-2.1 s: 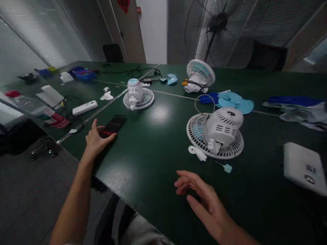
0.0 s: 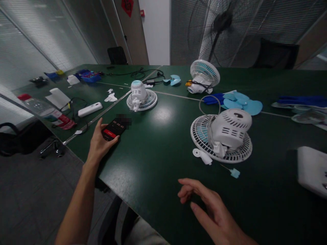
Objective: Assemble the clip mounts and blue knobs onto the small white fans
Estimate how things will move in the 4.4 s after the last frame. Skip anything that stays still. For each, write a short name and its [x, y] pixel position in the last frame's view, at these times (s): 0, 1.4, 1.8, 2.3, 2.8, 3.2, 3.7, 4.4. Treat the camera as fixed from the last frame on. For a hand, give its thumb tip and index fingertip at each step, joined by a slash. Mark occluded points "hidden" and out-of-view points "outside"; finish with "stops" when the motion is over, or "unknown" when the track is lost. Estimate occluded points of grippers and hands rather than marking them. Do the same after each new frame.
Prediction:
white plastic clip mount: [203, 157] [208, 160] [208, 160] [201, 154] [201, 152] [202, 148] [205, 148] [213, 150]
blue knob screw: [235, 173] [242, 172] [241, 161] [237, 153] [229, 152] [228, 153] [229, 153] [233, 153]
left hand: [119, 137]/[102, 118] [209, 166]/[212, 156] [212, 163]/[207, 149] [203, 150]/[203, 146] [210, 158]/[203, 146] [210, 155]/[205, 142] [206, 155]/[207, 141] [212, 158]/[213, 144]
right hand: [192, 201]/[181, 184] [236, 173]/[235, 167] [238, 162]/[236, 157] [230, 155]/[236, 148] [223, 156]/[227, 149] [222, 155]/[226, 148] [224, 156]/[227, 149] [230, 158]/[234, 151]

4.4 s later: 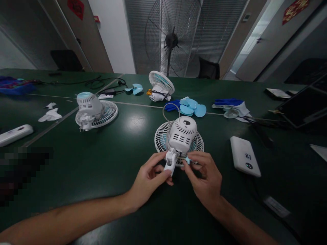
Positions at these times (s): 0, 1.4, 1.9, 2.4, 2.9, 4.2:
blue knob screw: [188, 160] [184, 159] [178, 159] stops
left hand: [170, 172]/[171, 154] [171, 172]/[170, 153] [172, 175]/[172, 155] [176, 170]/[180, 156] [174, 167]/[177, 158] [174, 166]/[177, 156]
right hand: [187, 165]/[188, 159] [185, 164]/[184, 157] [184, 165]/[178, 157] [183, 165]/[180, 158] [182, 165]/[180, 161] [185, 167]/[178, 158]

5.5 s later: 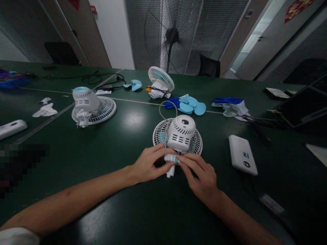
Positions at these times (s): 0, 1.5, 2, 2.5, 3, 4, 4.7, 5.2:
small white fan with open motor back: [179, 136] [179, 136] [180, 136] [180, 136] [180, 136] [143, 112] [133, 100] [133, 100]
white plastic clip mount: [170, 165] [171, 167] [171, 167] [171, 168] [171, 167] [133, 126] [137, 110] [137, 110]
blue knob screw: [176, 159] [177, 160] [177, 161] [177, 161] [177, 161] [133, 120] [138, 106] [138, 106]
left hand: [173, 164]/[176, 155] [173, 166]/[177, 156] [173, 166]/[176, 156] [173, 166]/[176, 157] [172, 166]/[176, 156] [136, 125]/[135, 118] [91, 124]/[83, 112] [88, 120]/[82, 111]
right hand: [183, 164]/[178, 158] [182, 164]/[181, 160] [185, 165]/[179, 158] [181, 165]/[181, 167] [181, 165]/[177, 158] [185, 164]/[182, 173] stops

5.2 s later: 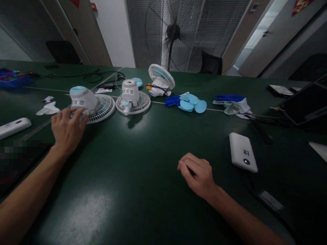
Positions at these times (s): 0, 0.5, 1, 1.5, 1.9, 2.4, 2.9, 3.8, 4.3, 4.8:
small white fan with blue motor cap: [89, 105] [88, 107] [113, 132] [180, 135] [185, 133] stops
white plastic clip mount: hidden hidden hidden hidden [167, 166] [158, 154] [166, 161] [172, 161] stops
white knob screw: hidden [93, 134] [118, 162] [139, 163] [157, 164] [180, 166] [185, 160] [186, 155] [184, 157] [183, 156]
left hand: [89, 118]/[84, 109] [88, 118]/[79, 113] [113, 152]/[104, 147] [176, 154]/[173, 149] [162, 173]/[170, 163] [160, 160]/[163, 145] [168, 171]/[170, 147] [169, 175]/[173, 149] [167, 169]/[170, 146] [168, 170]/[172, 147]
right hand: [181, 163]/[180, 172] [180, 162]/[180, 172] [180, 164]/[179, 173] [173, 170]/[173, 168] [174, 169]/[170, 160] [181, 167]/[178, 165] [189, 160]/[185, 158] [188, 157]/[186, 150] [186, 161]/[187, 157] [183, 160]/[185, 155]

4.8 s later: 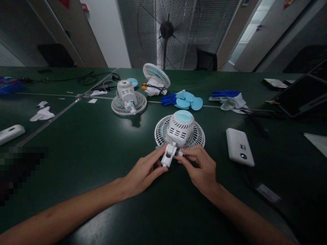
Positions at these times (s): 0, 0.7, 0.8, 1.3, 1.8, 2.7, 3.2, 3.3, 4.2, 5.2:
right hand: [180, 158]/[181, 154] [182, 155]/[178, 152] [185, 155]/[179, 152] [187, 156]/[180, 158] [192, 158]/[180, 153] [189, 158]/[180, 158] [188, 158]/[178, 157] [189, 159]/[178, 155] [190, 156]/[179, 152] [188, 158]/[178, 157]

